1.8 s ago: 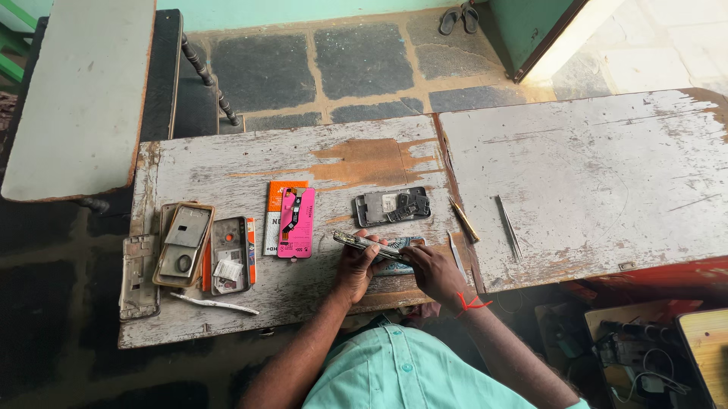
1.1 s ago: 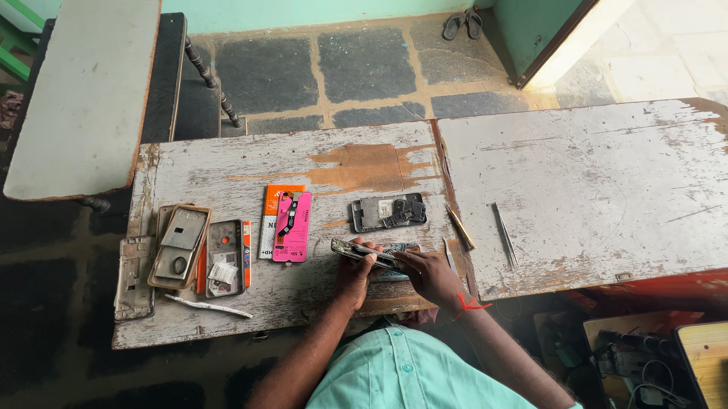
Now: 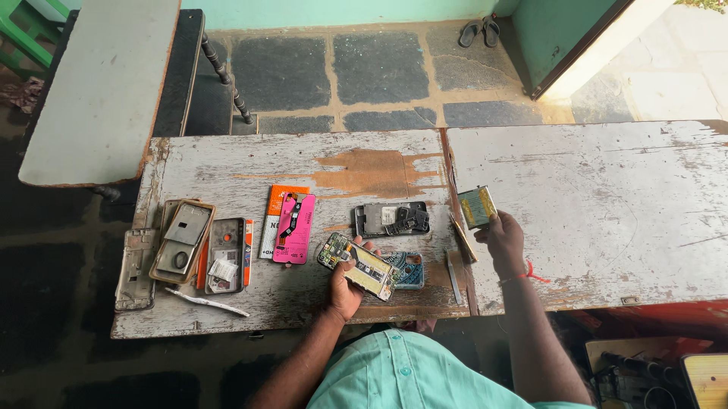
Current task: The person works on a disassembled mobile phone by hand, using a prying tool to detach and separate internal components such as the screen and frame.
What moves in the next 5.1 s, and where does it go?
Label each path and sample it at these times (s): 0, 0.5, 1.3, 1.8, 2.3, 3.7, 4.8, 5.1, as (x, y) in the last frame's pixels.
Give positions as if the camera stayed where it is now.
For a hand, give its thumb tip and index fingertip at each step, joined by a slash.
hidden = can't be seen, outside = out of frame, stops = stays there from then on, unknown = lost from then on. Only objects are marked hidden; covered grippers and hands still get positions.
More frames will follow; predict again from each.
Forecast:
phone frame with circuit board: (358, 267) (358, 258) (350, 263) (354, 250) (354, 252) (353, 255) (373, 222) (373, 242)
black phone screen with blue backing: hidden hidden hidden hidden hidden hidden (371, 224) (373, 242)
left hand: (352, 263)/(361, 239) (349, 252)/(361, 230) (317, 253)/(347, 235) (301, 244)/(350, 220) (314, 256)/(350, 223) (306, 241)/(357, 224) (314, 227)/(345, 211) (312, 214)/(367, 195)
right hand: (494, 215)/(488, 212) (480, 217)/(483, 221) (443, 185)/(460, 160) (404, 255)/(397, 247) (395, 256)/(397, 252) (381, 246)/(371, 236) (419, 240)/(389, 242) (414, 251)/(379, 264)

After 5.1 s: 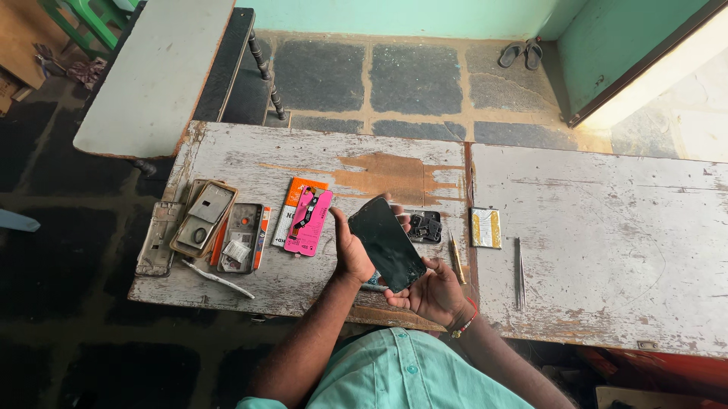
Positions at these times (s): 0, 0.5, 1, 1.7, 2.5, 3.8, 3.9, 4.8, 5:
phone frame with circuit board: (386, 243) (388, 246) (384, 247) (389, 254) (394, 274) (383, 262) stops
flat metal prying tool: (458, 288) (458, 288) (454, 279) (480, 252) (459, 237) (467, 273) (459, 273) (457, 248) (456, 246)
black phone screen with blue backing: (386, 243) (388, 246) (384, 247) (389, 254) (394, 274) (383, 262) stops
left hand: (331, 208)/(386, 197) (337, 210)/(386, 200) (330, 218)/(375, 201) (341, 223)/(387, 206) (368, 245)/(412, 236) (329, 237)/(381, 219) (329, 241)/(383, 221) (340, 234)/(397, 228) (337, 224)/(393, 219)
right hand: (425, 258)/(389, 267) (463, 274)/(470, 279) (453, 289)/(459, 286) (478, 261)/(482, 249) (441, 244)/(447, 236) (434, 269)/(437, 264) (431, 268)/(438, 265) (432, 262)/(431, 258) (430, 263)/(427, 261)

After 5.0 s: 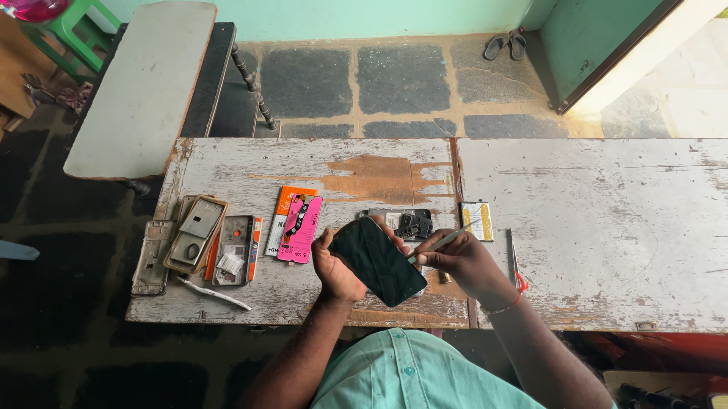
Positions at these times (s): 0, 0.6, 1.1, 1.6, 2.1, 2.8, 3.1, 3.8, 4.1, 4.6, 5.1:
phone frame with circuit board: (377, 261) (376, 239) (375, 240) (367, 241) (372, 243) (381, 250) (382, 246) (391, 249) (393, 249) (385, 249) (392, 253)
flat metal prying tool: (444, 241) (428, 256) (425, 257) (431, 260) (437, 259) (423, 263) (425, 261) (434, 252) (437, 256) (425, 254) (436, 255)
black phone screen with blue backing: (377, 261) (373, 239) (371, 240) (364, 241) (369, 244) (380, 250) (381, 246) (391, 249) (393, 249) (384, 249) (392, 253)
left hand: (324, 227)/(379, 218) (394, 240)/(335, 206) (390, 250)/(336, 208) (377, 245)/(327, 218) (387, 249)/(329, 213) (412, 256)/(357, 216) (414, 255)/(354, 217) (409, 263)/(379, 217) (411, 265)/(383, 222) (401, 254)/(375, 223) (398, 271)/(396, 242)
right hand: (420, 260)/(417, 258) (411, 257)/(408, 249) (410, 261)/(406, 255) (417, 262)/(419, 253) (413, 257)/(416, 251) (406, 263)/(404, 254) (406, 262)/(403, 253) (410, 250)/(413, 244) (411, 250)/(413, 244) (403, 258)/(410, 252) (410, 257)/(416, 253)

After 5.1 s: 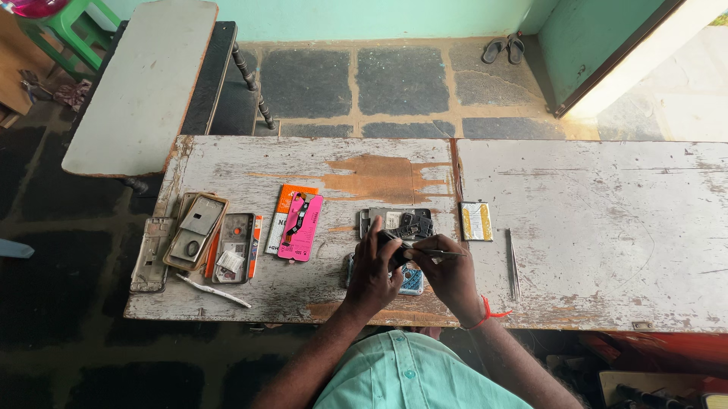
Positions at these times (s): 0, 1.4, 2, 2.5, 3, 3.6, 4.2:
phone frame with circuit board: (391, 250) (399, 262) (370, 234) (366, 236) (362, 238) stops
flat metal prying tool: (436, 251) (437, 264) (453, 247) (428, 269) (432, 244) (426, 237) (428, 250)
black phone screen with blue backing: (391, 250) (399, 262) (368, 236) (364, 236) (360, 241) (353, 240) (358, 243)
left hand: (397, 268)/(395, 239) (405, 275)/(402, 244) (392, 248)/(341, 212) (377, 239)/(333, 213) (381, 242)/(325, 217) (358, 237)/(321, 218) (367, 246)/(318, 223)
right hand: (409, 254)/(416, 249) (413, 260)/(419, 256) (431, 246)/(431, 239) (408, 264)/(409, 256) (404, 248)/(411, 248) (416, 252)/(413, 244) (408, 250)/(412, 245)

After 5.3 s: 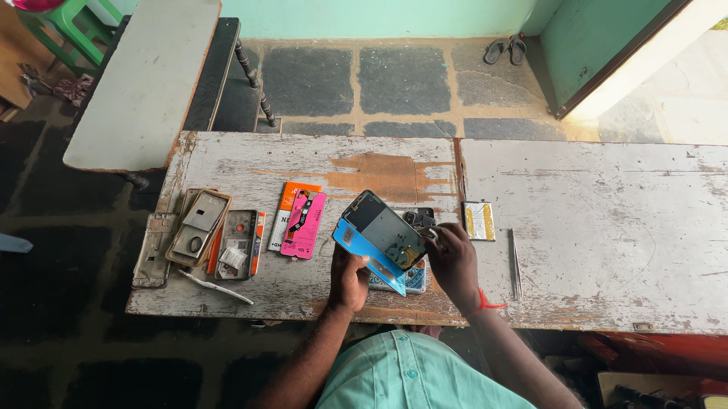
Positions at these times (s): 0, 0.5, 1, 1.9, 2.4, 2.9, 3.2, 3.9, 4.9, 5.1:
phone frame with circuit board: (384, 231) (379, 247) (381, 247) (390, 239) (406, 266) (373, 244) (374, 236) (383, 243) (391, 251) (382, 243)
flat metal prying tool: (430, 233) hidden hidden hidden hidden (595, 252) (553, 265) (426, 306) (426, 263) (432, 268)
black phone screen with blue backing: (369, 256) (401, 258) (398, 252) (437, 244) (433, 267) (587, 240) (610, 258) stops
display flex ribbon cable: hidden hidden hidden (408, 278) (399, 279) (390, 280) (401, 274) (408, 279) (417, 272) (418, 265)
left hand: (363, 259)/(361, 236) (352, 237)/(362, 214) (366, 228)/(370, 206) (376, 231)/(366, 207) (412, 250)/(427, 229) (357, 217)/(381, 199) (343, 207)/(380, 197) (352, 208)/(394, 210) (362, 214)/(377, 204) (349, 209)/(371, 215)
right hand: (424, 240)/(427, 229) (400, 264)/(401, 265) (391, 262)/(395, 258) (425, 234)/(425, 228) (430, 244)/(422, 233) (590, 248)/(591, 244) (572, 267)/(581, 260) (419, 299)/(408, 286) (425, 267)/(423, 259) (425, 269)/(424, 258)

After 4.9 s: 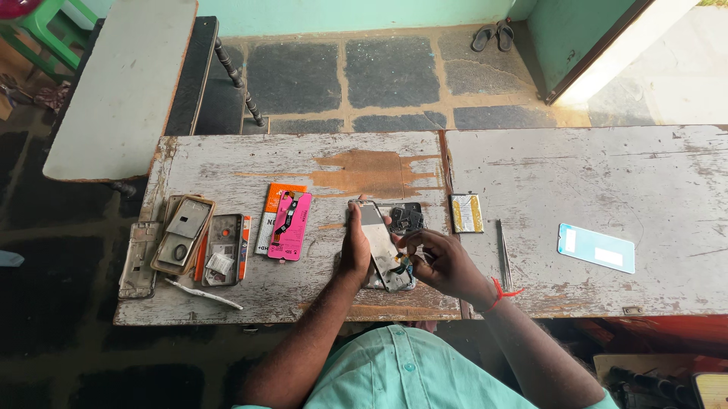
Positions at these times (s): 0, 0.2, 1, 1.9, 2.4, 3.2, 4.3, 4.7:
phone frame with circuit board: (380, 244) (372, 237) (353, 235) (345, 241) (351, 235) (353, 234) (358, 228) (360, 229)
flat metal prying tool: (414, 254) (421, 259) hidden (591, 245) (404, 264) (418, 267) (568, 232) hidden
display flex ribbon cable: (402, 266) (402, 258) (444, 234) (552, 239) (558, 241) stops
left hand: (348, 209)/(364, 198) (335, 204)/(359, 209) (322, 205)/(356, 205) (304, 216)/(340, 203) (309, 213)/(344, 198) (313, 206)/(350, 197) (321, 206)/(340, 180) (322, 207)/(346, 184)
right hand: (413, 259)/(411, 251) (413, 261)/(411, 250) (471, 229)/(475, 220) (580, 239)/(582, 241) (406, 276)/(384, 260) (403, 269)/(395, 262) (563, 228)/(564, 231) (454, 252)/(452, 238)

